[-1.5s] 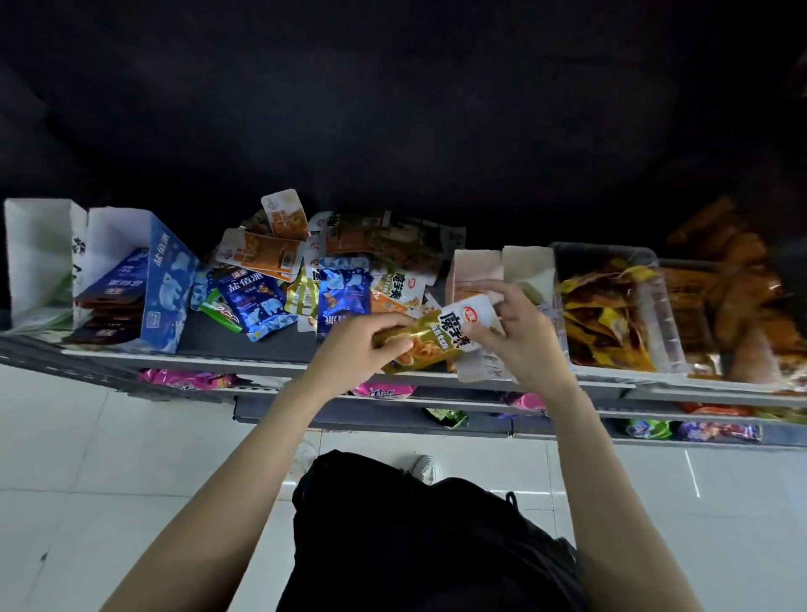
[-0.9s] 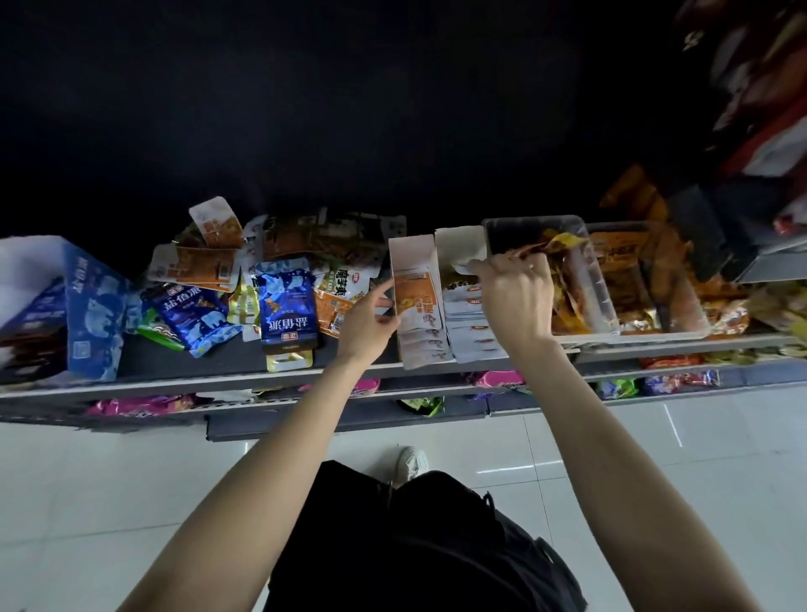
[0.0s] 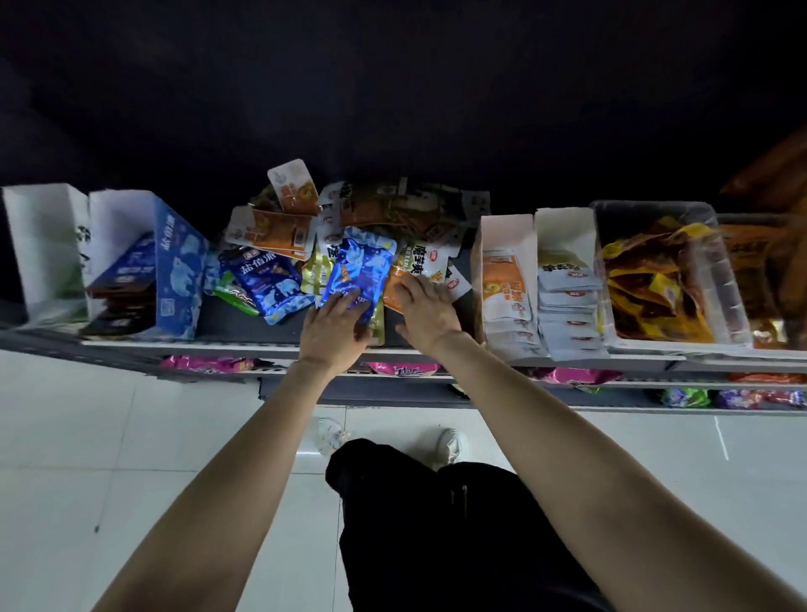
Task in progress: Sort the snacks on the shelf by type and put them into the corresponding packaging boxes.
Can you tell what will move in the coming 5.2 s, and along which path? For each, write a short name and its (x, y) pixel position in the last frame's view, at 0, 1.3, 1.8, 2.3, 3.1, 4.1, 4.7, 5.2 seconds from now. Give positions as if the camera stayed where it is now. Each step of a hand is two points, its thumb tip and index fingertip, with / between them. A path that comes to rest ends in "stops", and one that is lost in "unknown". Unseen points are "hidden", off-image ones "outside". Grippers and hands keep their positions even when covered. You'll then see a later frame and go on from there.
orange and white snack packet: (403, 278) (539, 269) (504, 274) stops
gold and white konjac snack packet: (376, 323) (376, 323) (376, 323) (384, 293) (414, 272) (554, 260) (566, 264) (566, 264)
gold and white konjac snack packet: (453, 283) (453, 283) (453, 283) (453, 283) (453, 283) (453, 283) (442, 292) (423, 306)
blue polar bear snack packet: (358, 271) (349, 281) (349, 281) (338, 273) stops
left hand: (372, 326)/(368, 297) (502, 266)/(503, 237) (482, 307)/(481, 261) (368, 327)/(357, 294) (413, 283)/(408, 258) (525, 274)/(542, 250) (400, 311)/(401, 277) (427, 340)/(423, 305)
right hand: (399, 323)/(398, 282) (589, 265)/(593, 276) (526, 303)/(511, 288) (395, 306)/(402, 293) (438, 329)/(445, 312) (588, 282)/(575, 265) (425, 320)/(443, 289) (440, 316)/(449, 300)

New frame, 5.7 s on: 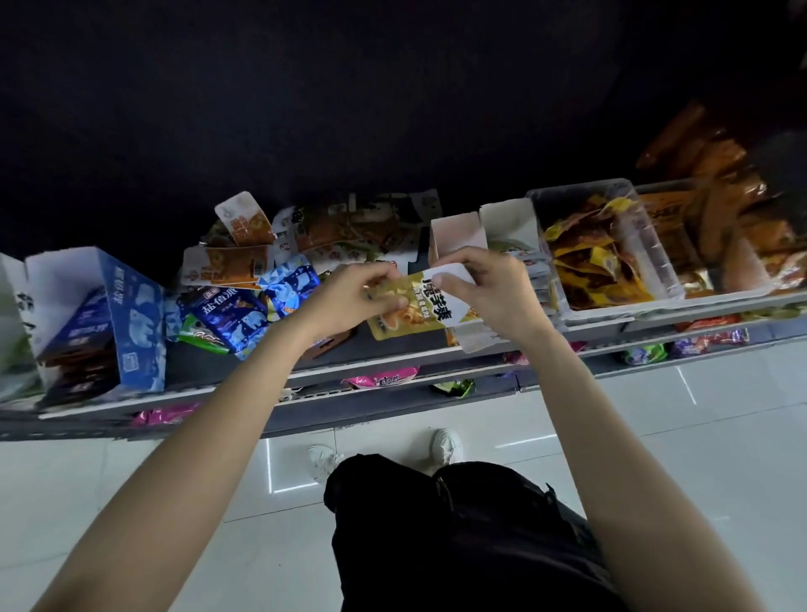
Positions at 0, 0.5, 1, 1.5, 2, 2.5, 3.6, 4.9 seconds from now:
gold and white konjac snack packet: (420, 303) (535, 247) (504, 252) (511, 249) (511, 249) (511, 249) hidden hidden
gold and white konjac snack packet: (375, 275) (375, 275) (375, 275) (370, 276) (372, 313) (393, 308) (511, 231) (511, 228)
gold and white konjac snack packet: hidden hidden hidden hidden (337, 286) (348, 294) (356, 309) (353, 305)
blue polar bear snack packet: (294, 291) (294, 291) (294, 291) (293, 293) (286, 293) (282, 322) stops
left hand: (405, 303)/(406, 292) (524, 238)/(535, 224) (484, 278)/(494, 241) (346, 324)/(336, 301) (334, 327)/(331, 305) (369, 316)/(354, 268) (502, 239)/(500, 227) (351, 323)/(332, 291)
right hand: (434, 278)/(433, 269) (585, 258)/(555, 239) (532, 265)/(519, 243) (385, 300)/(372, 283) (383, 336)/(388, 315) (397, 303)/(399, 272) (560, 232)/(532, 217) (373, 298)/(374, 294)

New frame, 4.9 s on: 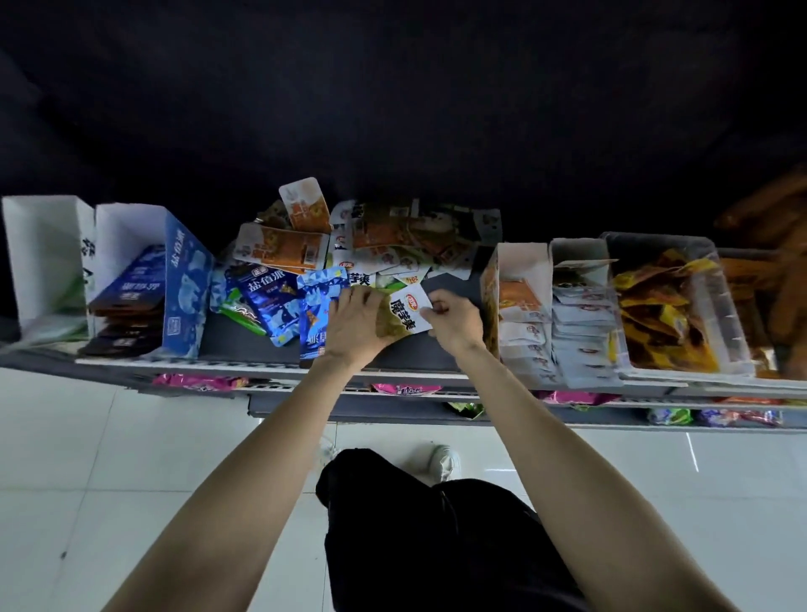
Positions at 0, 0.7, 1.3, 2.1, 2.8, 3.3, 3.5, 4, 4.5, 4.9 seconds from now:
gold and white konjac snack packet: (402, 313) (559, 305) (597, 264) (581, 250) (580, 244) (580, 244) (580, 244) hidden hidden hidden
gold and white konjac snack packet: hidden (404, 298) (404, 298) (404, 298) (384, 306) (387, 321) (399, 303) (530, 299) (640, 272) (589, 270)
blue polar bear snack packet: (320, 310) (320, 310) (320, 310) (320, 310) (318, 305) (305, 301) (307, 302) (303, 318) stops
left hand: (395, 329)/(381, 294) (528, 334)/(539, 293) (575, 267)/(566, 261) (497, 308)/(498, 267) (373, 327)/(360, 305) (345, 335)/(326, 308) (366, 334)/(352, 318) (512, 308)/(513, 283) (615, 274)/(613, 259) (578, 269)/(582, 261)
right hand: (422, 309)/(423, 304) (603, 310)/(597, 294) (650, 269)/(619, 249) (587, 279)/(570, 264) (401, 309)/(384, 298) (394, 346)/(409, 311) (405, 321)/(419, 300) (553, 307)/(598, 253) (699, 277)/(690, 276) (626, 291)/(608, 279)

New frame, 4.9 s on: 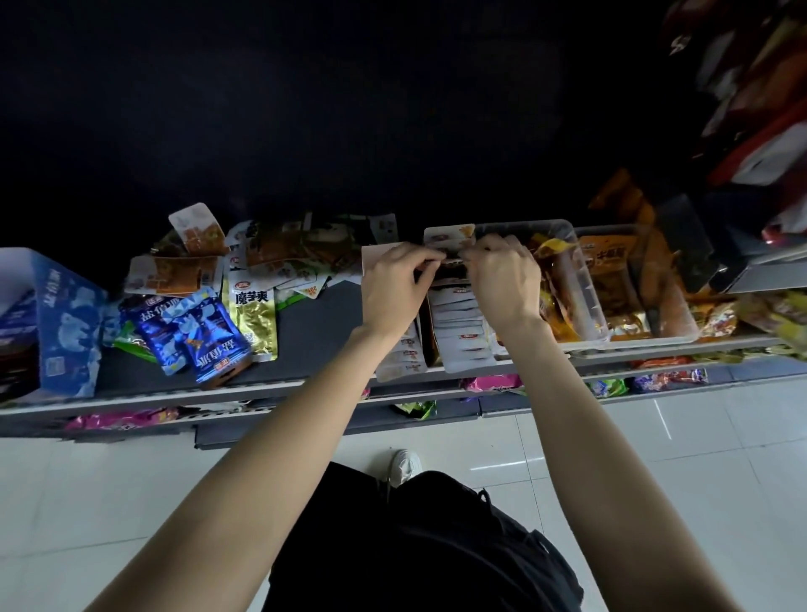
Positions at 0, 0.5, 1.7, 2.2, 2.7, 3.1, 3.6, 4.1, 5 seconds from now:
gold and white konjac snack packet: (252, 318) (252, 318) (255, 336) (277, 287) (476, 275) (478, 252) (445, 257) (437, 248) hidden
orange and white snack packet: hidden hidden (285, 291) (285, 291) (285, 291) (285, 291) (285, 291) (285, 291) (260, 291)
left hand: (435, 261)/(438, 254) (302, 302)/(307, 283) (255, 330)/(238, 328) (252, 304)/(256, 285) (407, 284)/(398, 248) (444, 281)/(419, 244) (439, 290)/(428, 262) (299, 322)/(299, 319) (257, 324)/(223, 282)
right hand: (488, 277)/(470, 267) (378, 291)/(362, 278) (307, 339)/(301, 310) (290, 286)/(302, 279) (515, 288)/(510, 281) (541, 251)/(520, 238) (472, 269)/(451, 260) (394, 300)/(375, 292) (290, 302)/(280, 290)

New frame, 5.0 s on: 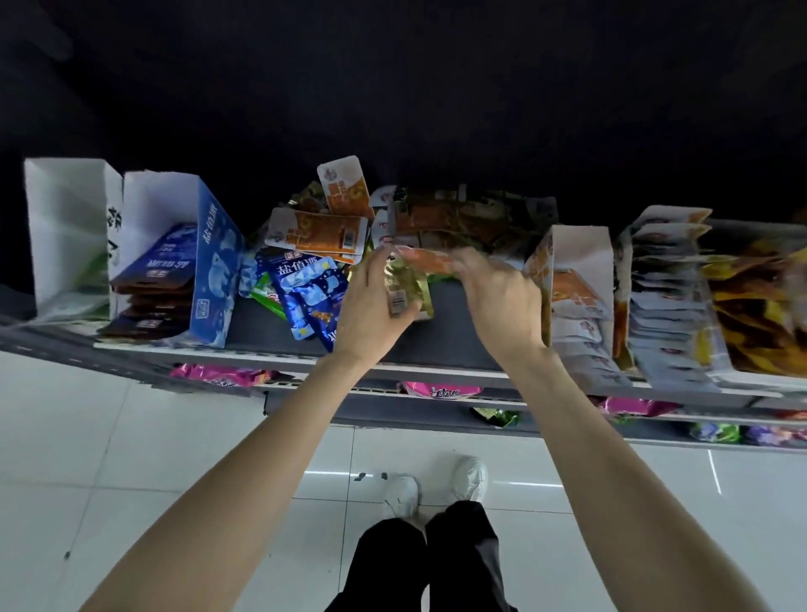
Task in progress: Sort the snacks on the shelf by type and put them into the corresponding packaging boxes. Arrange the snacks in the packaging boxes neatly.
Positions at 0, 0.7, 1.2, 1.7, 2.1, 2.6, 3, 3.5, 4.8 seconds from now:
orange and white snack packet: (422, 260) (633, 325) (631, 318) (576, 275) (570, 284) (577, 289) stops
green and white panda snack packet: hidden hidden hidden hidden hidden hidden (458, 232) (414, 275) (377, 377)
green and clear snack packet: hidden hidden hidden hidden hidden hidden hidden (455, 234) (468, 263)
left hand: (419, 297)/(389, 244) (588, 303)/(586, 286) (553, 286)/(562, 311) (555, 281)/(562, 239) (515, 275)/(519, 236) (399, 291)/(384, 251) (397, 292)/(380, 248) (394, 309)/(378, 256) (373, 374)/(375, 358)
right hand: (466, 277)/(460, 261) (700, 351)/(695, 337) (708, 334)/(712, 346) (649, 305)/(618, 275) (624, 315)/(594, 275) (447, 258)/(457, 224) (406, 300)/(419, 267) (421, 270)/(443, 244) (433, 338)/(462, 302)

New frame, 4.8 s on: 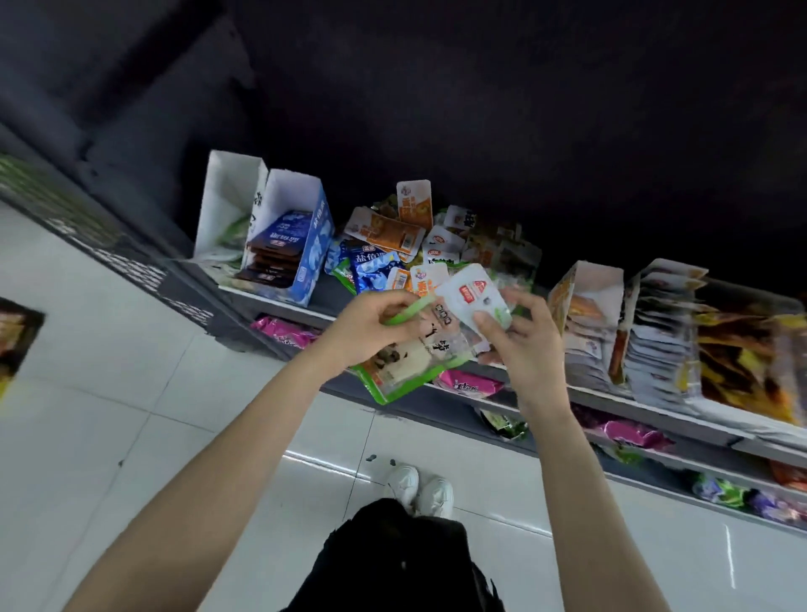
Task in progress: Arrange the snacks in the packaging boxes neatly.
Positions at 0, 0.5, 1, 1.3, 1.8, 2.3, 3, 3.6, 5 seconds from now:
green and white panda snack packet: (430, 334) (314, 256) (228, 183) (228, 224) stops
orange and white snack packet: (430, 278) (430, 278) (430, 278) (430, 278) (430, 278) (432, 293) (400, 325) (610, 305) (592, 311)
orange and white snack packet: (401, 281) (401, 281) (401, 281) (401, 281) (401, 281) (401, 281) (401, 281) (401, 281) (427, 294)
left hand: (429, 330)/(434, 318) (194, 273)/(199, 258) (179, 274)/(186, 268) (182, 273)/(187, 270) (269, 267)/(281, 257) (373, 318)/(382, 289) (383, 320)/(393, 311) (594, 284)/(604, 278) (423, 310)/(419, 272)
right hand: (473, 314)/(497, 296) (328, 265)/(324, 256) (237, 190)/(246, 190) (246, 242)/(240, 233) (374, 301)/(370, 286) (420, 323)/(442, 301) (423, 322)/(456, 313) (639, 318)/(613, 322) (455, 331)/(449, 314)

